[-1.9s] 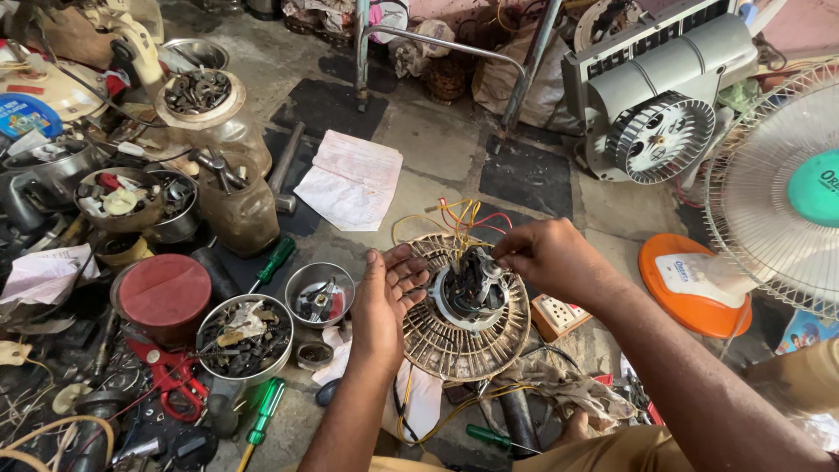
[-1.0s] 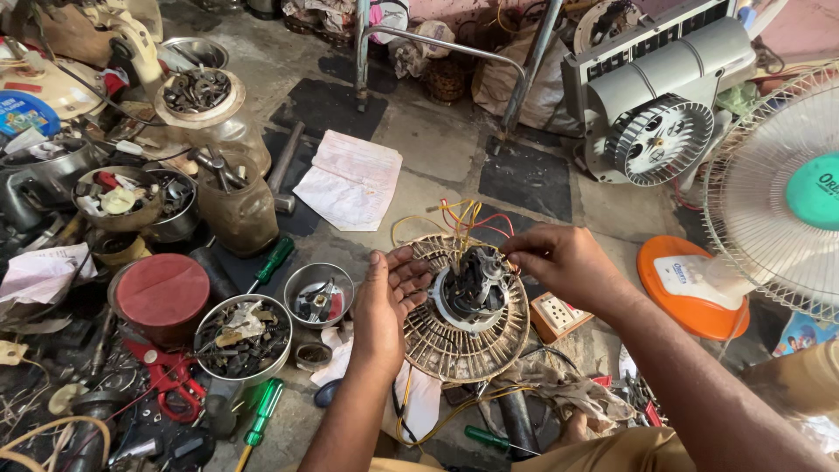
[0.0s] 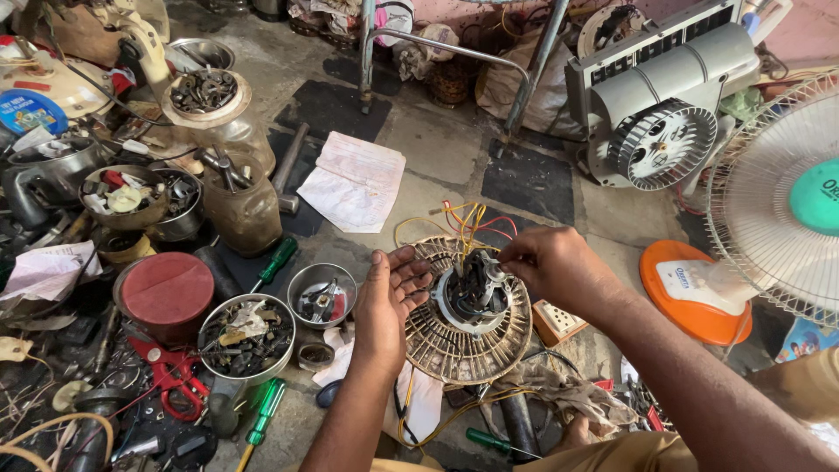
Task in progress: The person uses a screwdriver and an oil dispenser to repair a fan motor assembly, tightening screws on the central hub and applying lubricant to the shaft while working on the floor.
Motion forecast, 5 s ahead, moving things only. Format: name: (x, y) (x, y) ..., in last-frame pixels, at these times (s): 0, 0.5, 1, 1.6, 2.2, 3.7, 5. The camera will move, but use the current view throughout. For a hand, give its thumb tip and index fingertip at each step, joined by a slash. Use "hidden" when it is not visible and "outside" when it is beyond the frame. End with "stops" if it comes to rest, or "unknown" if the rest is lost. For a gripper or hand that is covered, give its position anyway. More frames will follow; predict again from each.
left hand: (374, 257)/(412, 253) (374, 257)/(411, 254) (374, 256)/(410, 253) (372, 256)/(410, 253) (372, 257)/(410, 252) (370, 258)/(408, 254) (511, 283)/(500, 266)
right hand: (506, 266)/(503, 258) (503, 266)/(506, 261) (494, 260)/(512, 263) (499, 263)/(505, 263) (502, 271)/(498, 260) (494, 270)/(499, 261) (506, 346)/(524, 346)

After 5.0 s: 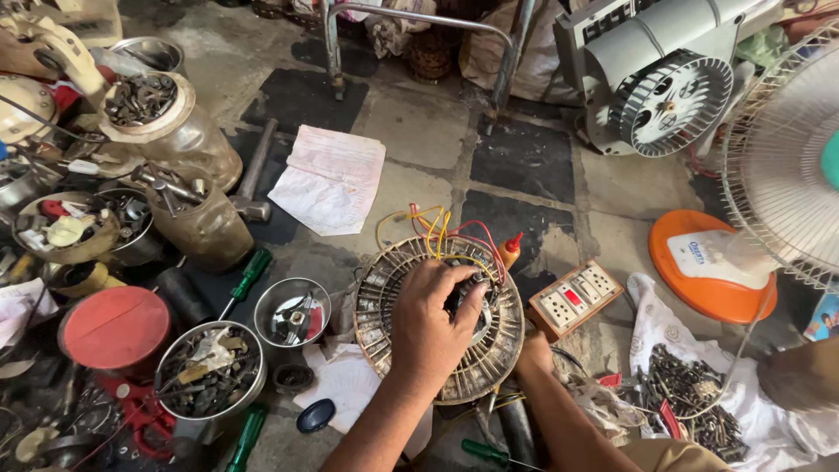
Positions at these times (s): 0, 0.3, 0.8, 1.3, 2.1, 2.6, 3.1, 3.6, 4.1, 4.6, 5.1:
green-handled screwdriver with yellow shaft: hidden (619, 283) (659, 162) (548, 197) (520, 208) (516, 211) (513, 210) (515, 211) (488, 231) (494, 228) (500, 222)
left hand: (483, 288)/(469, 270) (485, 292)/(457, 260) (474, 310)/(475, 295) (457, 287)/(463, 237) (460, 292)/(474, 257) (459, 293)/(474, 261) (459, 292)/(471, 251) (442, 290)/(460, 248) (467, 342)/(415, 248) (468, 352)/(431, 263) (468, 345)/(437, 263)
right hand: (507, 335)/(526, 333) (601, 284)/(623, 271) (669, 174)/(809, 76) (551, 193)/(604, 83) (520, 208)/(540, 125) (516, 214)/(525, 134) (508, 199)/(507, 130) (509, 205)/(507, 122) (496, 164)/(472, 195) (559, 133)/(519, 156) (558, 124)/(519, 141)

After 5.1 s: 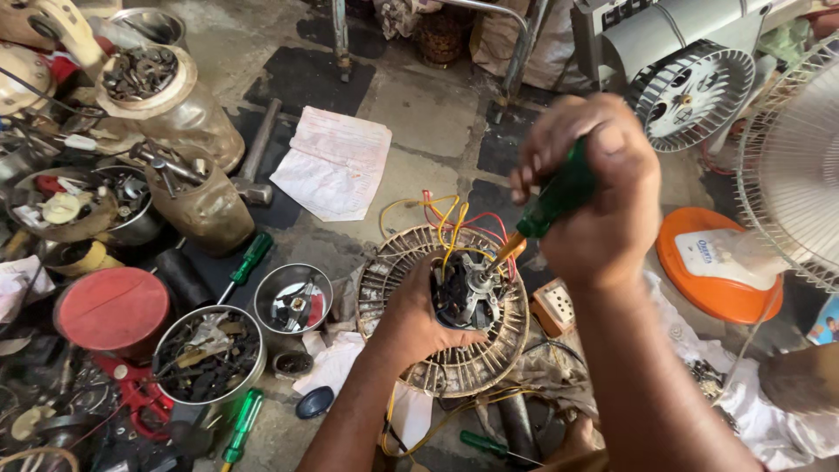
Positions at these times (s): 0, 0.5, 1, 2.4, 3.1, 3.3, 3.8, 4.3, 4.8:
green-handled screwdriver with yellow shaft: (539, 218) (546, 211) (541, 216) (541, 220) (530, 232) (544, 228) (519, 246) (510, 241) (527, 235)
right hand: (617, 112)/(563, 129) (644, 118)/(587, 126) (629, 120)/(574, 140) (635, 140)/(591, 136) (626, 127)/(580, 172) (655, 133)/(601, 139) (617, 166)/(588, 153) (596, 144)/(571, 126) (626, 142)/(595, 152)

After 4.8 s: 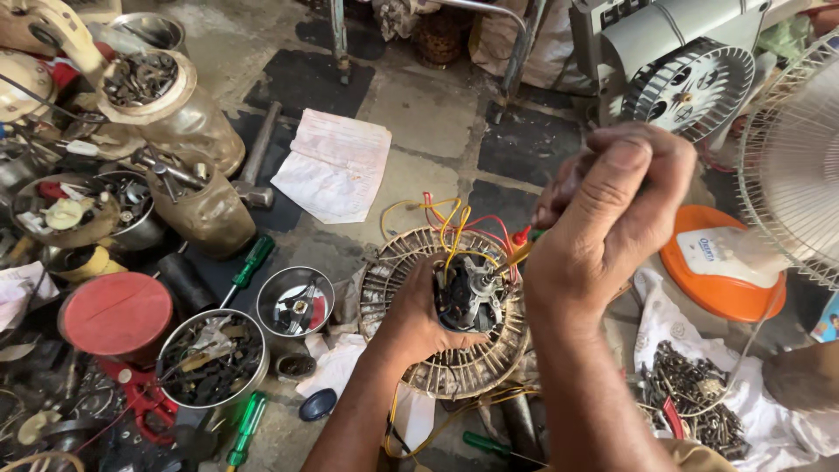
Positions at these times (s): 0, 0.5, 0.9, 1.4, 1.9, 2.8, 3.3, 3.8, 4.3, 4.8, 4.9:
green-handled screwdriver with yellow shaft: (532, 240) (554, 237) (560, 238) (549, 253) (573, 217) (568, 220) (565, 290) (615, 348) (695, 284) (571, 224) (567, 224)
right hand: (636, 145)/(602, 154) (667, 138)/(617, 153) (661, 142)/(600, 151) (636, 170)/(595, 163) (663, 131)/(602, 158) (657, 141)/(595, 166) (585, 218)/(557, 229) (682, 289)/(672, 291) outside/(816, 202) (651, 106)/(630, 86) (640, 113)/(619, 88)

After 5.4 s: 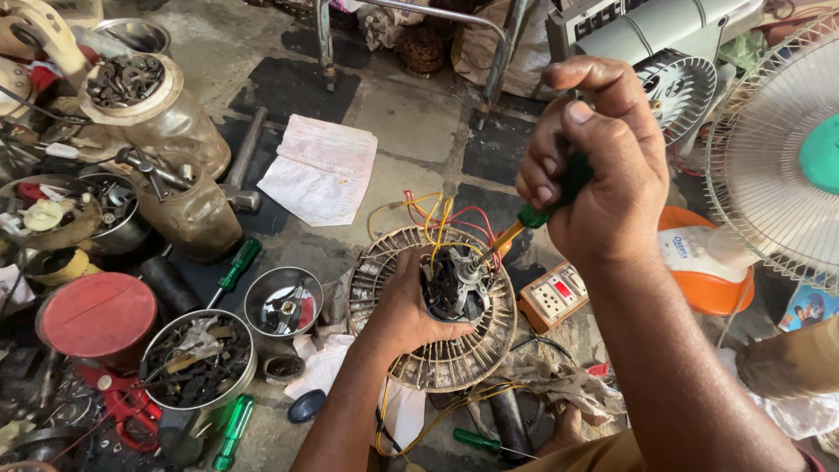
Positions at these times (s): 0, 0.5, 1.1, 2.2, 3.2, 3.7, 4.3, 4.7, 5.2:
green-handled screwdriver with yellow shaft: (537, 212) (531, 210) (519, 221) (523, 219) (503, 226) (516, 210) (529, 216) (527, 213) (536, 213)
right hand: (587, 113)/(567, 88) (578, 120)/(552, 85) (558, 144)/(525, 108) (569, 135)/(535, 115) (585, 142)/(541, 182) (569, 154)/(525, 172) (575, 152)/(545, 148) (582, 137)/(541, 164) (600, 138)/(553, 150)

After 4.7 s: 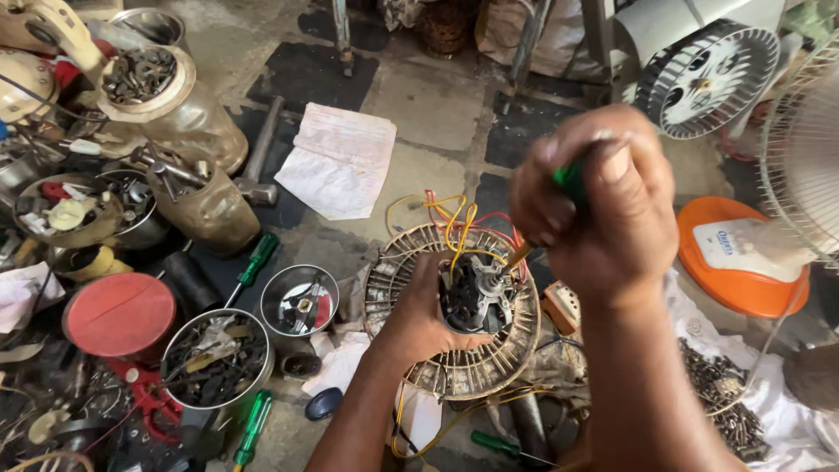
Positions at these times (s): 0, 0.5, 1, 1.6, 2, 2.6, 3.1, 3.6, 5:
green-handled screwdriver with yellow shaft: (537, 236) (549, 234) (546, 236) (549, 247) (553, 232) (554, 236) (568, 238) (561, 241) (534, 233)
right hand: (600, 153)/(555, 180) (622, 154)/(570, 162) (627, 152)/(570, 159) (659, 180)/(620, 164) (645, 143)/(584, 161) (646, 156)/(617, 143) (679, 172)/(644, 153) (682, 162)/(647, 143) (619, 159)/(565, 185)

